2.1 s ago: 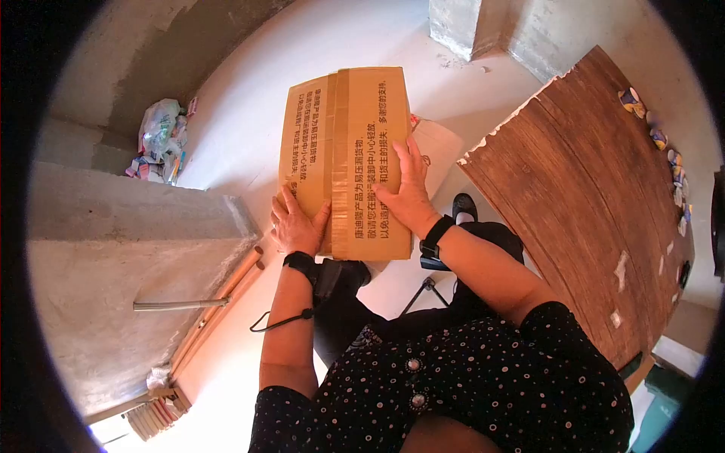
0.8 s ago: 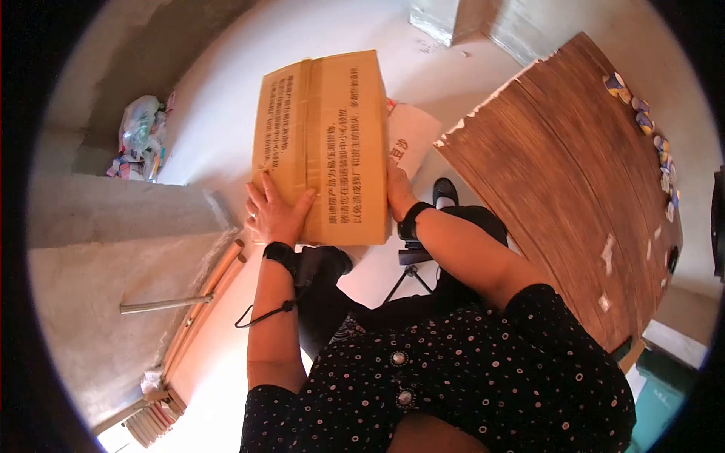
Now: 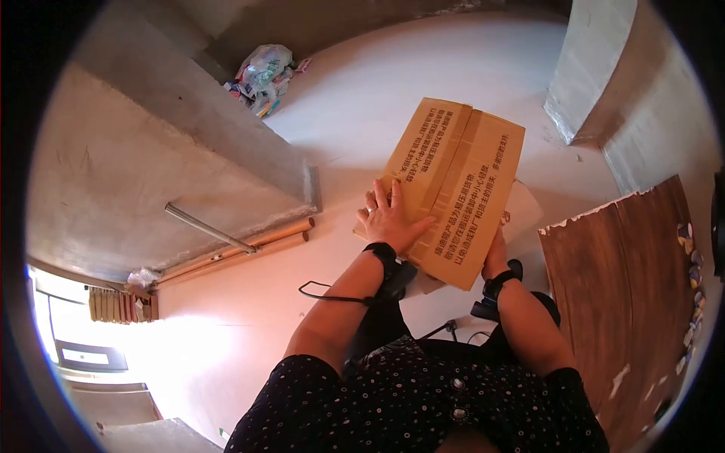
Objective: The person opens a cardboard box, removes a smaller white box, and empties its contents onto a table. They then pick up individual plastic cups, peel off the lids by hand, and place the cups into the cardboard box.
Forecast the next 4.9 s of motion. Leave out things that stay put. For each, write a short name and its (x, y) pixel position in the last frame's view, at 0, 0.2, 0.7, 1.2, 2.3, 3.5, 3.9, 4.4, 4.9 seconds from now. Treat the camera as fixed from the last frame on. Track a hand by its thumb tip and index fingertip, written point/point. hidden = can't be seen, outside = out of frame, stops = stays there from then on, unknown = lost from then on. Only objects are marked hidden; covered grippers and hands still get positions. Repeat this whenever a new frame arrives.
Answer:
taped brown cardboard box: (447, 190) (450, 190) (471, 202) (461, 202) (463, 205) hidden (461, 205) (453, 197) (444, 195)
left hand: (430, 222)/(392, 182) (430, 222)/(392, 181) (424, 216)/(410, 182) (421, 206)/(412, 180) (427, 208)/(422, 181) unknown
right hand: (497, 219)/(480, 218) (492, 222)/(476, 223) (538, 293)/(542, 286) (537, 343)/(558, 324) (513, 362)/(538, 336) unknown

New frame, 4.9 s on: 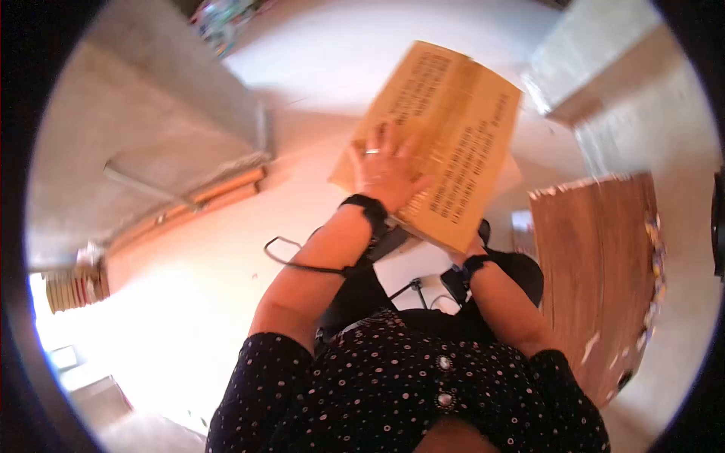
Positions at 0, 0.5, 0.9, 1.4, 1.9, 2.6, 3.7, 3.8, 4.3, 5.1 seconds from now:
taped brown cardboard box: (439, 147) (423, 145) (414, 147) (387, 141) (403, 125) (416, 120) (403, 111) (406, 109) (406, 104) (376, 57)
left hand: (428, 177)/(409, 133) (420, 168)/(379, 112) (409, 172)/(379, 113) (399, 156)/(368, 102) (396, 132)/(358, 96) (371, 110)/(341, 120) (351, 110)/(335, 114) (358, 107)/(350, 111) (355, 110)/(352, 105) (334, 214)/(327, 202)
right hand: (438, 229)/(442, 217) (459, 216)/(449, 215) (441, 212)/(426, 210) (441, 199)/(429, 197) (436, 197)/(424, 195) (455, 180)/(440, 177) (460, 140)/(445, 142) (462, 142)/(447, 143) (457, 151)/(441, 153) (456, 175)/(454, 173)

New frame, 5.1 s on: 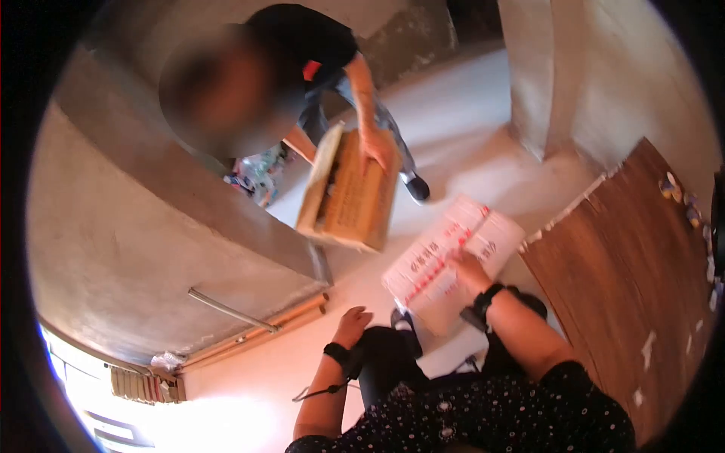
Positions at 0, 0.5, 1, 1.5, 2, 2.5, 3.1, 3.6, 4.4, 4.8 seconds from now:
left hand: (367, 315)/(363, 309) (387, 322)/(378, 320) (381, 321)/(373, 321) (385, 323)/(376, 321) (380, 322)/(371, 323) (387, 322)/(380, 324) (380, 322)/(372, 322) (384, 322)/(375, 321) (374, 324)/(367, 323) (376, 324)/(367, 322)
right hand: (446, 262)/(446, 260) (479, 267)/(477, 271) (482, 267)/(481, 269) (460, 282)/(462, 284) (441, 311)/(439, 300) (450, 313)/(449, 302) (455, 312)/(456, 302) (433, 307)/(421, 289) (443, 314)/(442, 315) (437, 316)/(435, 317)

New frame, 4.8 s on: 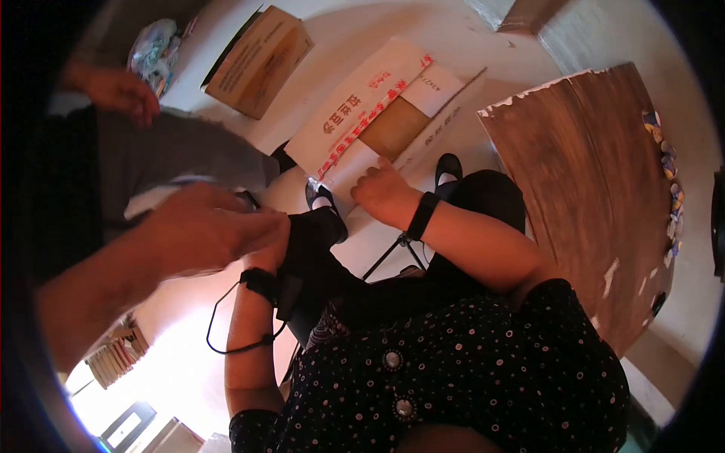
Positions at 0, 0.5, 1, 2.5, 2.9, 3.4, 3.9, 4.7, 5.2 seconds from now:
left hand: (283, 217)/(272, 214) (280, 215)/(273, 219) (281, 218)/(273, 220) (353, 193)/(346, 193) (368, 187)/(358, 183) (360, 187)/(349, 180) (364, 185)/(352, 174) (359, 185)/(348, 173) (358, 184)/(346, 173)
right hand: (365, 197)/(362, 198) (370, 187)/(363, 176) (382, 194)/(377, 186) (491, 290)/(501, 268) (505, 305)/(516, 286) (601, 372)/(610, 388) (583, 376)/(587, 389) (490, 380)/(497, 378) (466, 377)/(468, 372)

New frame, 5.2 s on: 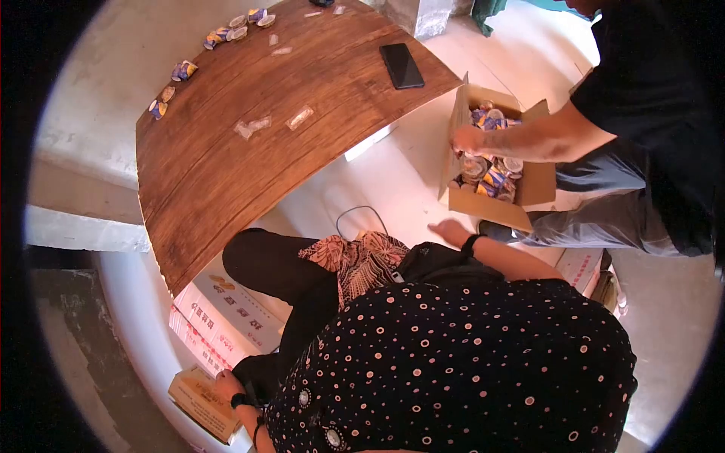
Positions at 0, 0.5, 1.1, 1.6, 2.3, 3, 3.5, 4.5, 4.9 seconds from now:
left hand: (224, 370)/(225, 374) (226, 367)/(229, 371) (236, 326)/(230, 319) (248, 329)/(244, 322) (252, 332)/(249, 326) (186, 268)/(181, 258) (212, 233)/(211, 223) (186, 200)/(200, 198) (203, 189)/(198, 188)
right hand: (434, 230)/(429, 227) (418, 225)/(423, 216) (496, 171)/(485, 177) (474, 100)/(442, 101) (372, 112)/(362, 116) (331, 74)/(356, 59) (284, 140)/(293, 139) (251, 155)/(242, 175) (253, 156)/(246, 172)

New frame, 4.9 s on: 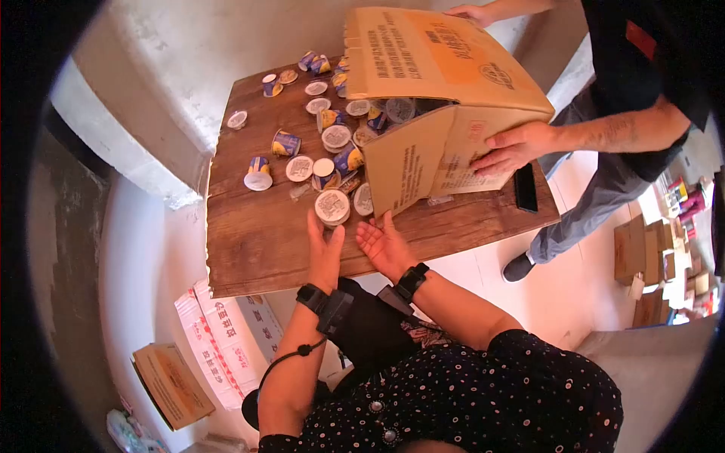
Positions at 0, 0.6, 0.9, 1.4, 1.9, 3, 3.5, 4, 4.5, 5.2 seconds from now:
open brown cardboard box: (444, 108) (444, 108) (444, 108) (444, 108) (444, 108) (444, 108) (591, 41) (655, 64) hidden (172, 387)
lidded plastic cup: (364, 199) (364, 199) (364, 199) (359, 258) (326, 228) (310, 228) (310, 228) (310, 228) hidden hidden
left hand: (335, 224)/(313, 211) (317, 229)/(307, 222) (336, 238)/(301, 220) (366, 268)/(307, 229) (349, 249)/(299, 214) (335, 256)/(285, 225) (318, 263)/(260, 238) (284, 275)/(233, 256) (235, 446)/(230, 374) outside
right hand: (390, 212)/(372, 222) (410, 203)/(401, 203) (402, 210)/(395, 207) (377, 247)/(380, 225) (371, 246)/(373, 225) (447, 145)/(483, 122) (474, 56)/(502, 55) (483, 105)/(468, 85) outside/(308, 431) (170, 354)/(175, 367)

